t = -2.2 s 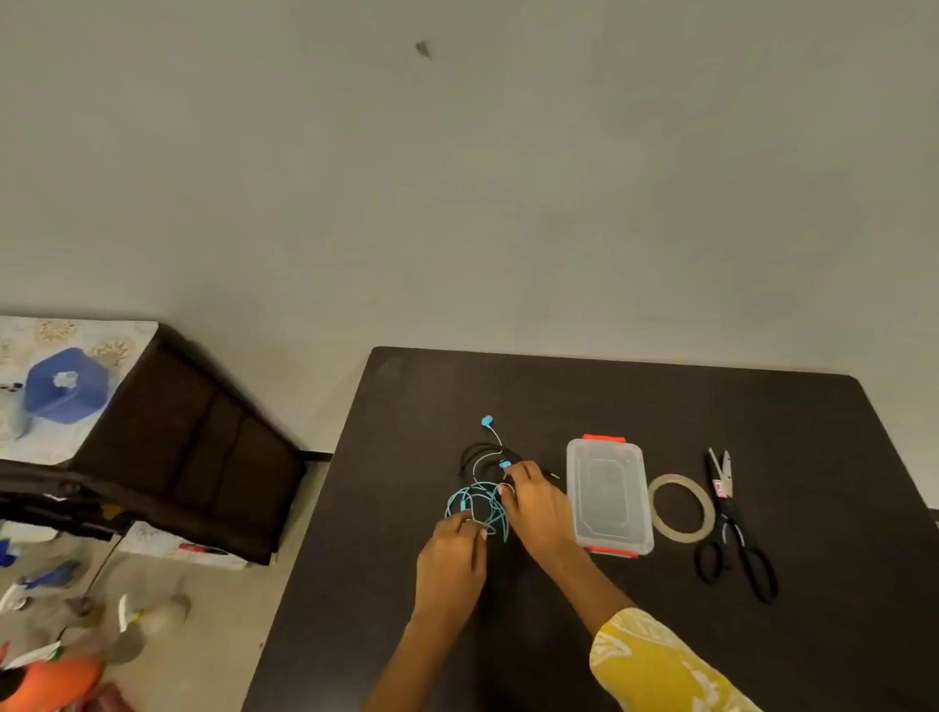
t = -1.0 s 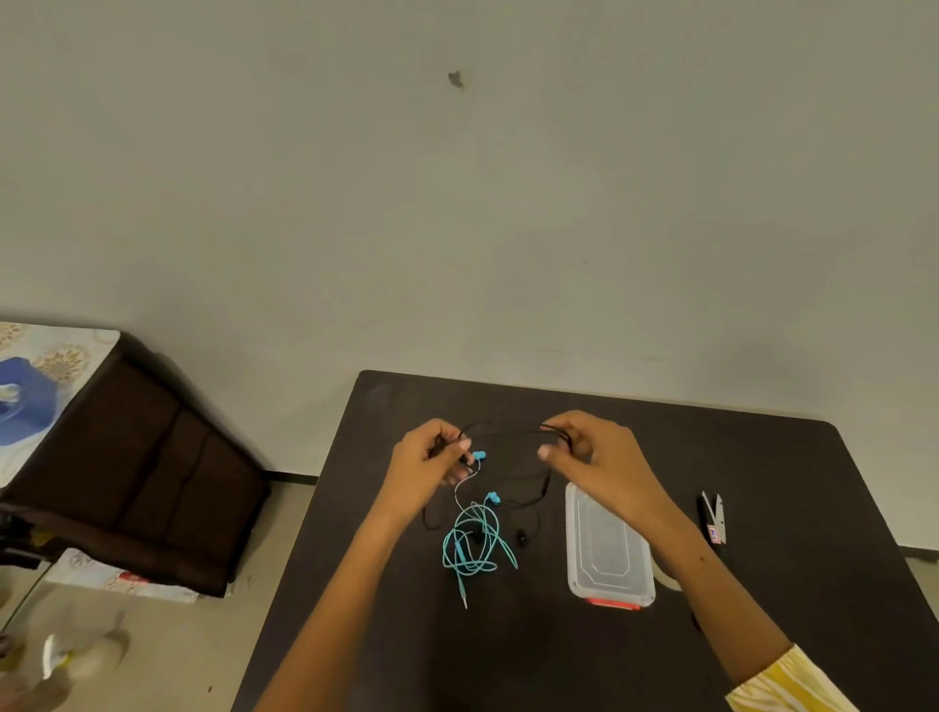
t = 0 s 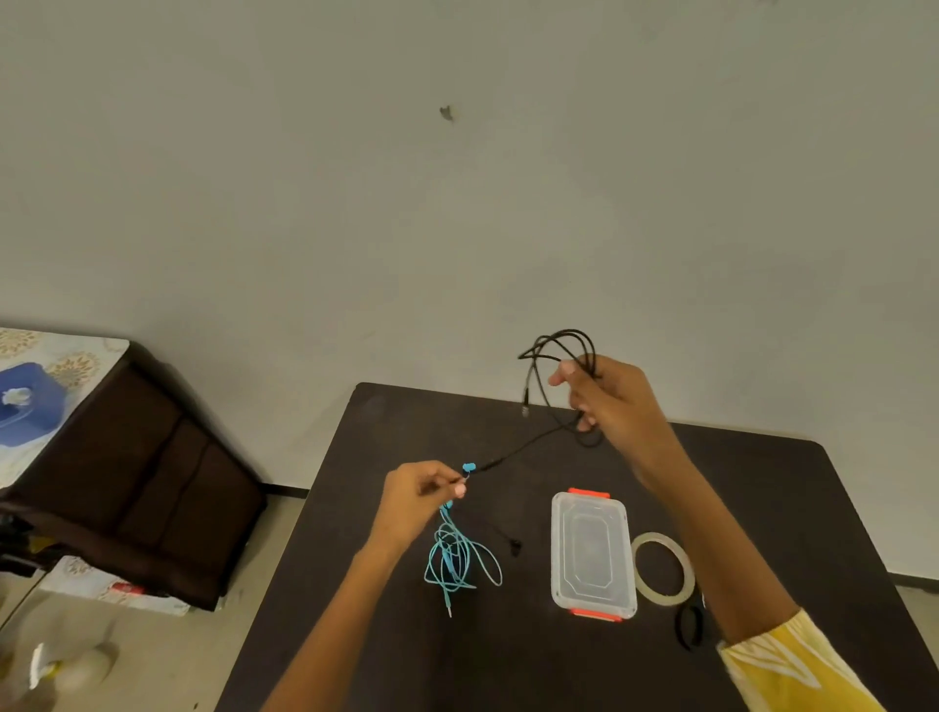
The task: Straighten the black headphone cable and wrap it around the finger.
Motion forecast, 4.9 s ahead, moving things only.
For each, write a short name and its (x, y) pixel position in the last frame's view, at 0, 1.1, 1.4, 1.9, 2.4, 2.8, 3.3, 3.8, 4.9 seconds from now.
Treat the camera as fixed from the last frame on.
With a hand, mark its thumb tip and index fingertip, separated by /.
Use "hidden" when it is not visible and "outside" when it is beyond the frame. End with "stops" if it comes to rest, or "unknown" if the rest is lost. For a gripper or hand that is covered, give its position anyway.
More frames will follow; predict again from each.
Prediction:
black wired earphones: (560, 374) (564, 437) (538, 451) (518, 476) (517, 499) (526, 496) (542, 500) (546, 486) outside
blue wired earphones: (455, 551) (453, 552) (466, 523) (474, 536) (473, 538) (469, 536) (469, 524) (484, 535) (484, 535)
left hand: (466, 490)/(469, 485) (461, 466)/(461, 459) (490, 427)/(497, 422) (494, 440)/(502, 433) (500, 447)/(494, 459) (482, 476)/(484, 473) (470, 470)/(464, 470) (474, 442)/(464, 446) (548, 693)/(551, 694)
right hand: (564, 361)/(549, 381) (569, 416)/(576, 436) (536, 444)/(559, 415) (514, 444)/(502, 426) (492, 448)/(510, 477) (510, 455)/(512, 474) (528, 457)/(530, 468) (538, 450)/(540, 456) (630, 696)/(628, 692)

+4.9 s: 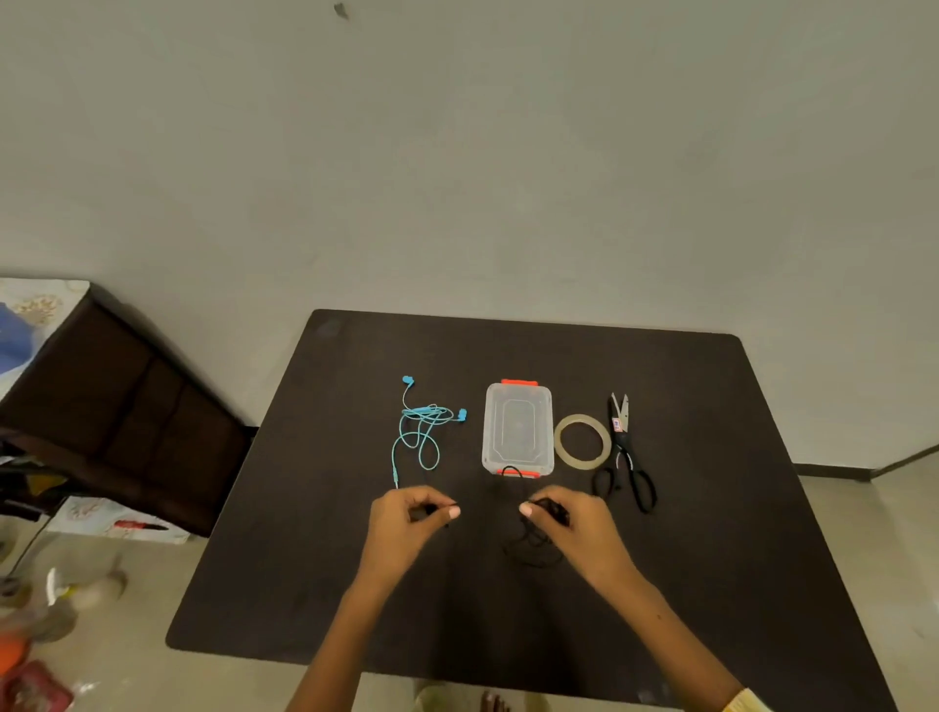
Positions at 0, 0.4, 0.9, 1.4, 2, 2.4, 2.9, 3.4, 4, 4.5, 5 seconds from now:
black wired earphones: (531, 529) (542, 536) (511, 511) (509, 505) (494, 511) (496, 512) (501, 500) (516, 498) (509, 504) (505, 518) (522, 529)
left hand: (456, 511)/(457, 510) (448, 542)/(452, 513) (505, 535)/(497, 483) (481, 487)/(479, 475) (496, 485)/(499, 469) (493, 480)/(494, 466) (433, 458)/(434, 455) (510, 490)/(514, 454) (473, 458)/(483, 457) (496, 470)/(498, 469) (513, 511)/(507, 455)
right hand: (521, 507)/(522, 507) (546, 564)/(548, 517) (531, 529)/(514, 522) (547, 506)/(545, 502) (508, 491)/(502, 459) (509, 480)/(499, 467) (577, 462)/(564, 454) (546, 453)/(530, 448) (573, 467)/(560, 452) (546, 459)/(528, 455) (553, 463)/(542, 463)

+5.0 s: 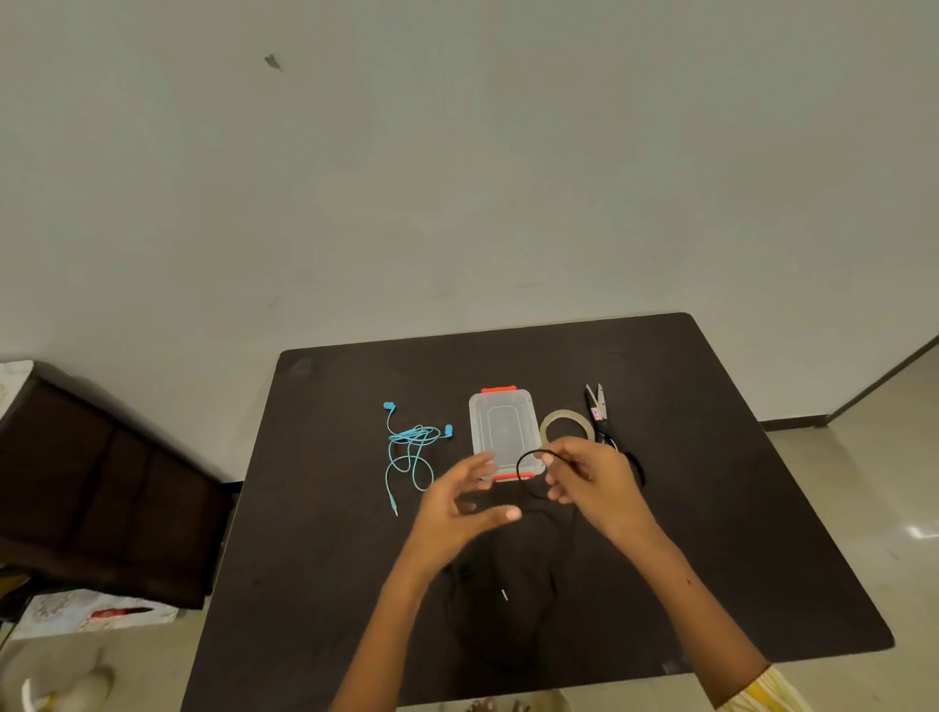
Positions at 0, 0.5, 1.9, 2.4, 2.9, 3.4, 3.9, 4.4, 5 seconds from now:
black wired earphones: (528, 526) (541, 532) (500, 562) (519, 533) (525, 560) (533, 552) (526, 559) (524, 551) (508, 545)
left hand: (516, 510)/(501, 458) (493, 549)/(483, 560) (485, 487)/(486, 487) (433, 483)/(436, 480) (484, 503)/(492, 464) (443, 484)/(446, 485) (464, 520)/(456, 453) (444, 507)/(446, 478) (499, 506)/(465, 445)
right hand: (546, 457)/(535, 460) (571, 499)/(555, 491) (494, 505)/(485, 486) (532, 492)/(527, 481) (505, 494)/(502, 493) (525, 490)/(524, 484) (508, 495)/(508, 490) (536, 498)/(533, 489) (510, 503)/(508, 496)

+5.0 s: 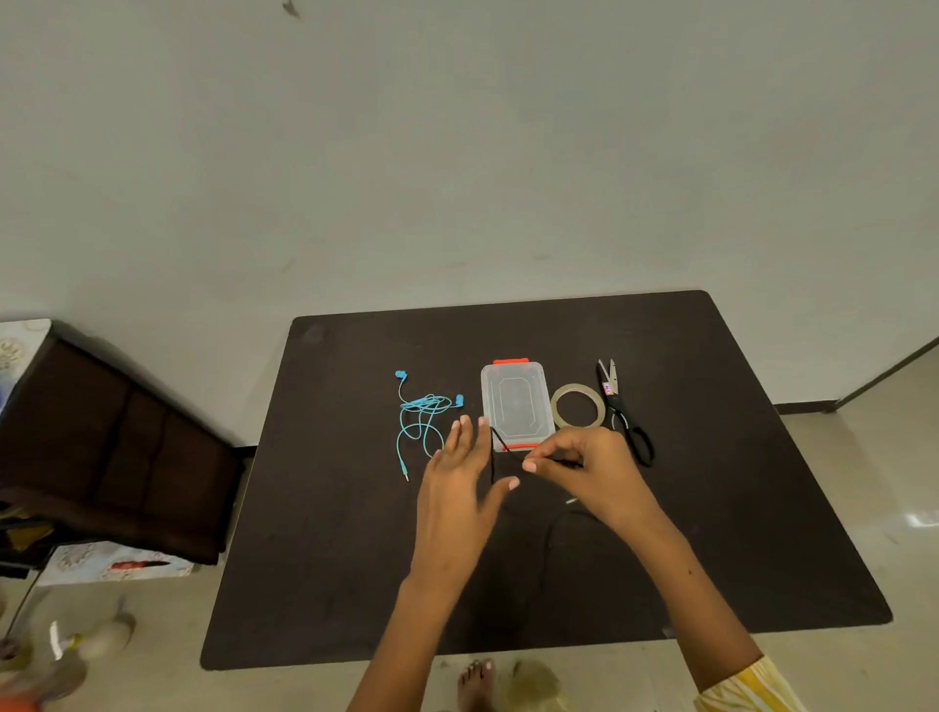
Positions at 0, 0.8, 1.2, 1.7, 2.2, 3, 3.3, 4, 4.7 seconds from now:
black wired earphones: (521, 506) (534, 502) (534, 508) (523, 497) (527, 507) (493, 494) (512, 515) (490, 490) (510, 514)
left hand: (513, 469)/(481, 409) (477, 457)/(484, 438) (448, 469)/(447, 416) (480, 457)/(490, 437) (473, 452)/(478, 410) (424, 447)/(432, 434) (414, 455)/(423, 411) (429, 433)/(435, 423) (501, 452)/(516, 433)
right hand: (524, 466)/(523, 460) (551, 454)/(549, 445) (564, 447)/(563, 441) (535, 457)/(533, 449) (527, 449)/(524, 445) (562, 446)/(561, 439) (552, 443)/(552, 438) (570, 452)/(569, 445) (516, 457)/(509, 449)

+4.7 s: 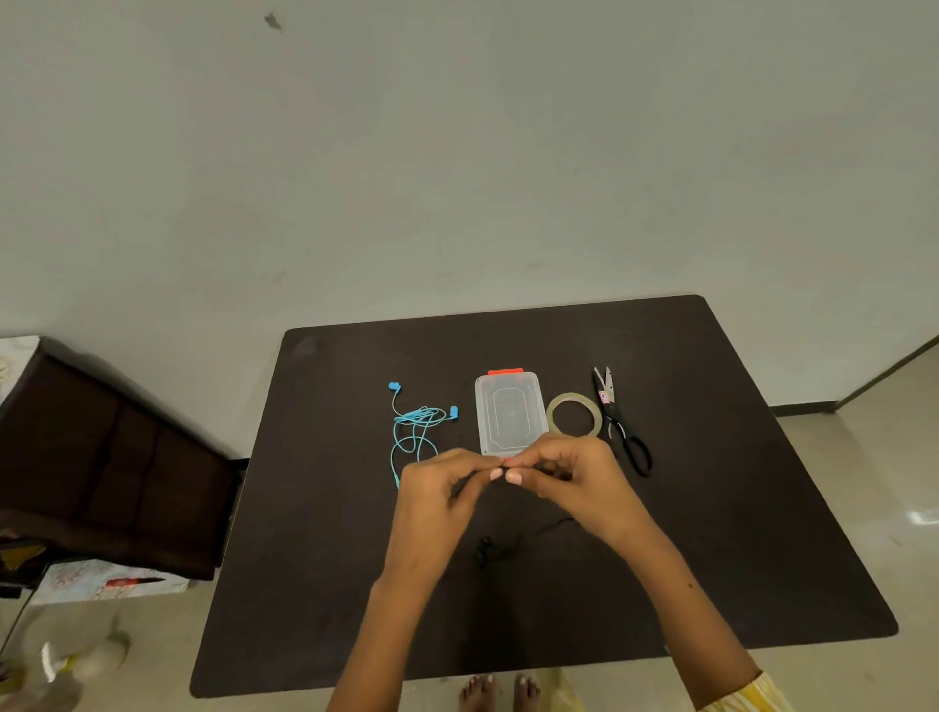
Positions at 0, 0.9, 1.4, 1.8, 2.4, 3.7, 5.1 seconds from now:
black wired earphones: (502, 536) (496, 525) (496, 515) (489, 506) (493, 493) (488, 492) (478, 510)
left hand: (493, 472)/(508, 452) (471, 463)/(487, 427) (488, 444)/(498, 433) (490, 427)/(500, 417) (466, 409)/(477, 399) (456, 414)/(463, 398) (424, 421)/(429, 410)
right hand: (508, 476)/(501, 468) (522, 483)/(523, 468) (512, 467)/(520, 454) (515, 454)/(531, 448) (536, 424)/(548, 455) (543, 443)/(535, 432) (541, 452)/(531, 450)

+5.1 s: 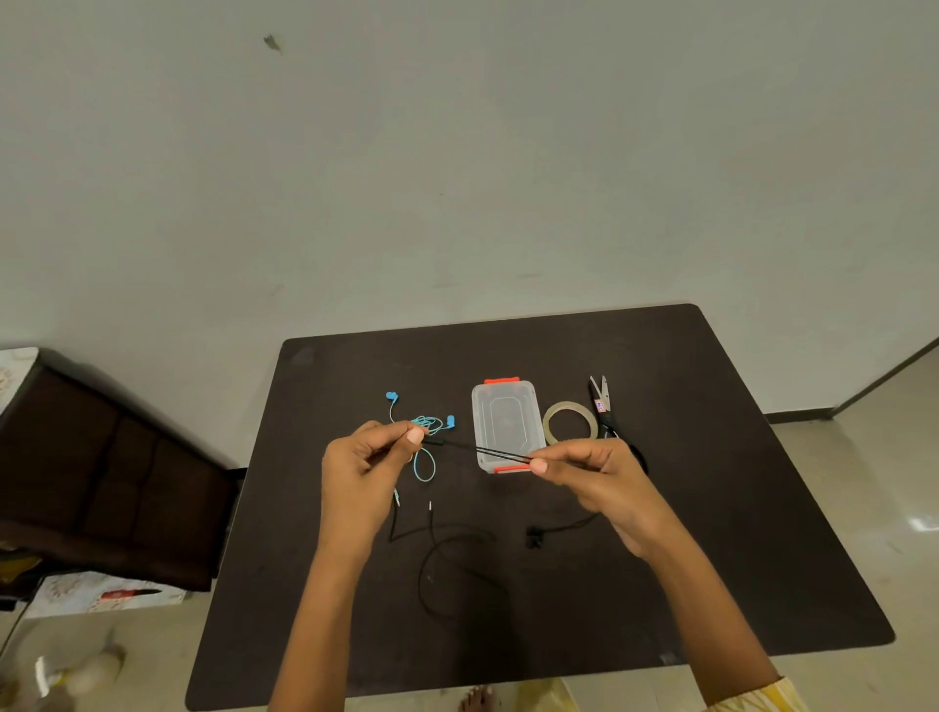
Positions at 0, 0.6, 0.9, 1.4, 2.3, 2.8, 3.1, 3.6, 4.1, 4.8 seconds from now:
black wired earphones: (472, 521) (477, 515) (491, 527) (493, 530) (485, 533) (491, 539) (488, 537) (485, 535) stops
left hand: (419, 433)/(424, 422) (446, 438)/(453, 411) (504, 462)/(510, 455) (490, 467)/(497, 467) (489, 463)/(492, 462) (468, 461)/(469, 463) (465, 460)/(467, 461) (482, 463)/(483, 467) (479, 460)/(479, 461) (440, 462)/(445, 440)
right hand: (534, 463)/(524, 460) (520, 466)/(518, 479) (505, 464)/(503, 478) (503, 475)/(509, 465) (515, 472)/(508, 477) (511, 486)/(517, 506) (524, 489)/(539, 529) (542, 515)/(528, 512) (497, 475)/(488, 469) (514, 487)/(517, 491)

